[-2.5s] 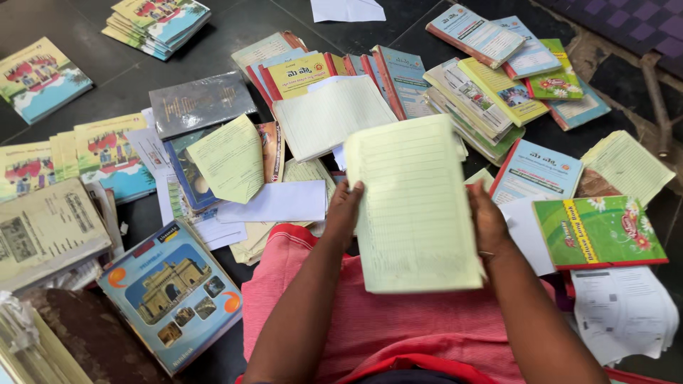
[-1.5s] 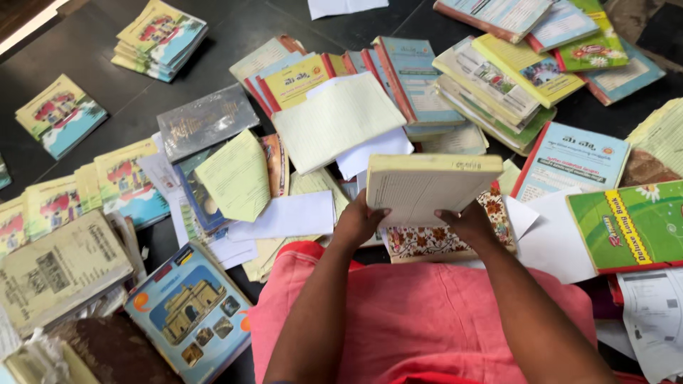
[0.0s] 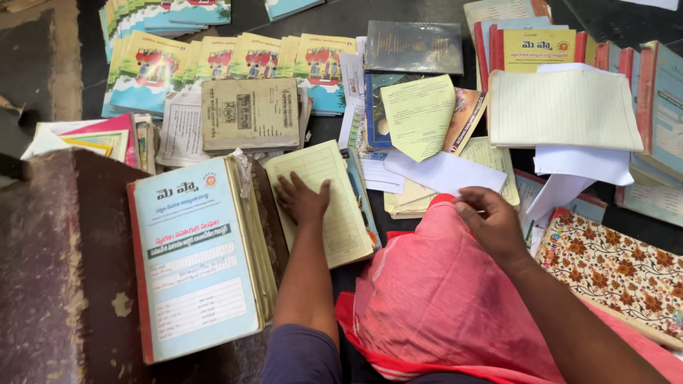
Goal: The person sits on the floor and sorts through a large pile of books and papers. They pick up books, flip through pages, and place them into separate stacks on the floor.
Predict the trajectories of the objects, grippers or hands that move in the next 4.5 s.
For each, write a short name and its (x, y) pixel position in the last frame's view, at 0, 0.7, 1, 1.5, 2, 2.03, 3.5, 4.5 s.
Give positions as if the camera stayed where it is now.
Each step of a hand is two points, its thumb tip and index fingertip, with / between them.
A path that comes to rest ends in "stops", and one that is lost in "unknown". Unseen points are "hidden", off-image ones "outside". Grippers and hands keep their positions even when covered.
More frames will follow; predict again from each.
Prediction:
pale green ruled ledger without cover: (320, 205) (329, 204) (332, 204) (336, 209) (336, 207) (335, 207) (319, 192) (319, 192)
worn blue register with red spine and torn label: (664, 109) (664, 109) (664, 109) (664, 109) (664, 109) (664, 109) (664, 109) outside
left hand: (330, 183)/(292, 171) (323, 197)/(298, 188) (323, 195)/(305, 190) (328, 205)/(292, 193) (320, 198)/(288, 197) (320, 198)/(289, 198) (610, 242)/(610, 203) (596, 264)/(592, 236)
right hand: (454, 202)/(456, 189) (344, 211)/(365, 190) (354, 208)/(361, 203) (354, 209)/(374, 195) (346, 211)/(377, 197) (345, 210)/(376, 198) (673, 276)/(666, 270) (681, 131)/outside

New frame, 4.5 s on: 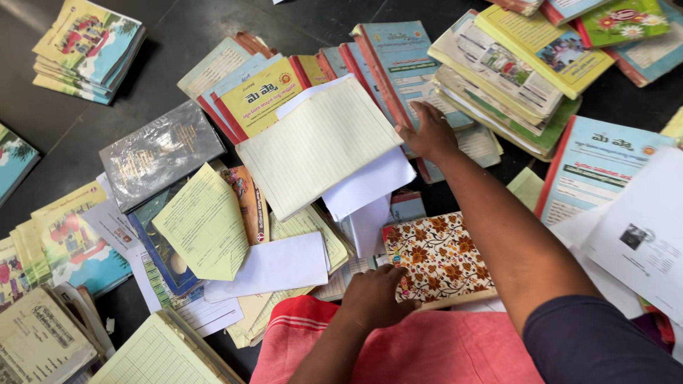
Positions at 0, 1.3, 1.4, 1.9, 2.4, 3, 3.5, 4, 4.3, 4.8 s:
worn blue register with red spine and torn label: (406, 77) (351, 315) (347, 310) (429, 351) (466, 305) outside outside outside outside outside
left hand: (416, 306)/(403, 270) (394, 279)/(375, 230) (386, 264)/(376, 236) (390, 302)/(384, 281) (396, 291)/(387, 268) (267, 320)/(235, 291) outside outside outside outside
right hand: (402, 129)/(416, 103) (445, 310)/(454, 288) (402, 344)/(405, 325) (465, 262)/(466, 235) (459, 266)/(463, 253) (383, 318)/(391, 256) outside outside outside outside

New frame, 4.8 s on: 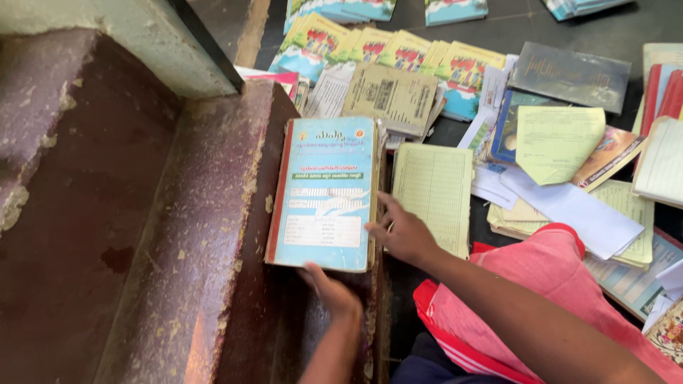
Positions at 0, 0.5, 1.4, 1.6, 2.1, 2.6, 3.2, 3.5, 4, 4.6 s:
worn blue register with red spine and torn label: (322, 193) (322, 192) (337, 179) stops
left hand: (308, 267)/(298, 266) (300, 250)/(296, 249) outside outside outside outside outside outside outside outside
right hand: (367, 231)/(380, 195) (408, 235)/(412, 220) outside outside outside outside outside outside outside outside

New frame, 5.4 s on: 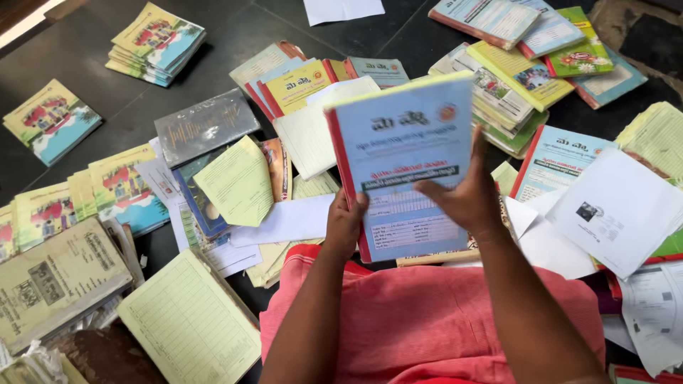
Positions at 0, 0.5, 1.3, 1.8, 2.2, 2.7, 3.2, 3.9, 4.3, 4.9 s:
bright blue register with red spine: (406, 169) (513, 246) (436, 195) (438, 191) (355, 138) (172, 291) (198, 324) (211, 322) (216, 320) (216, 321)
left hand: (367, 196)/(370, 188) (318, 198)/(327, 183) (395, 205)/(381, 185) (381, 211)/(370, 201) (291, 201)/(283, 187) (139, 361)/(124, 358) (216, 363)/(162, 368) (189, 346)/(150, 365) (176, 340)/(159, 354) (176, 352)/(157, 356)
right hand: (424, 186)/(472, 139) (415, 210)/(402, 217) (445, 219)/(448, 210) (438, 216)/(444, 207) (405, 193)/(397, 187) (225, 294)/(223, 290) (248, 332)/(242, 312) (220, 318)/(240, 284) (221, 315)/(233, 282) (222, 318)/(229, 283)

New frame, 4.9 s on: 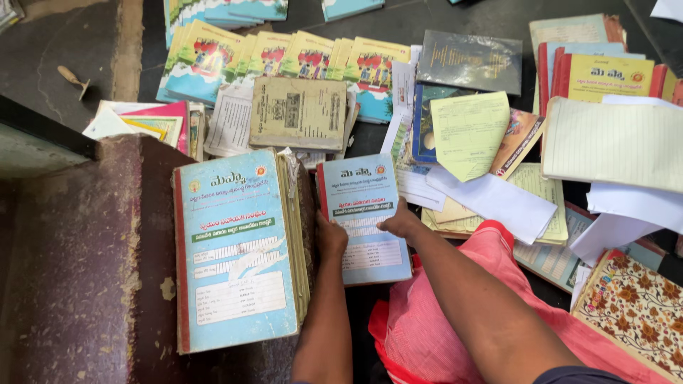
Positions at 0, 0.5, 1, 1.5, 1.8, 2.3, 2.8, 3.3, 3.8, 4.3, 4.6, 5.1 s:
bright blue register with red spine: (364, 220) (364, 220) (366, 219) (364, 214) (360, 197) stops
left hand: (332, 220)/(317, 210) (331, 220)/(316, 211) (342, 215)/(328, 215) (349, 214)/(319, 201) (443, 196)/(423, 173) (679, 312)/outside (659, 306)/(650, 269) (663, 303)/(654, 268) (678, 296)/(657, 256) (676, 233)/(659, 206) (682, 260)/(682, 235) (655, 283)/(650, 262)
right hand: (379, 225)/(396, 201) (377, 222)/(396, 203) (376, 225)/(401, 216) (371, 205)/(416, 176) (534, 210)/(559, 176) outside/(681, 274) outside outside outside outside outside outside

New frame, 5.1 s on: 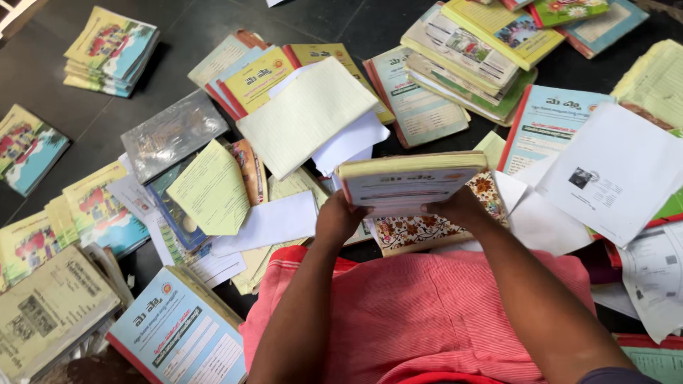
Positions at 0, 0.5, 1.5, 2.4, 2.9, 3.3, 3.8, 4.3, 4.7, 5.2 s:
faded grey-blue register with red spine: (411, 185) (413, 190) (427, 192) (432, 192) (454, 167) (274, 136) (172, 320) (194, 334) stops
white sheet with small black printed mark: (613, 173) (613, 173) (629, 161) (591, 195) (591, 195) hidden hidden hidden hidden hidden
left hand: (372, 210)/(363, 198) (374, 213)/(361, 201) (375, 216)/(364, 205) (376, 221)/(361, 194) (372, 210)/(357, 195) (215, 250)/(195, 236) outside (189, 366)/(151, 383) (173, 370)/outside (195, 360)/(161, 376)
right hand: (423, 209)/(428, 183) (425, 211)/(431, 183) (612, 210)/(626, 196) (422, 216)/(429, 186) (429, 211)/(439, 179) (311, 218)/(319, 168) (221, 319)/(212, 300) (193, 326)/(210, 302) (200, 342)/(224, 309) (200, 362)/(205, 309)

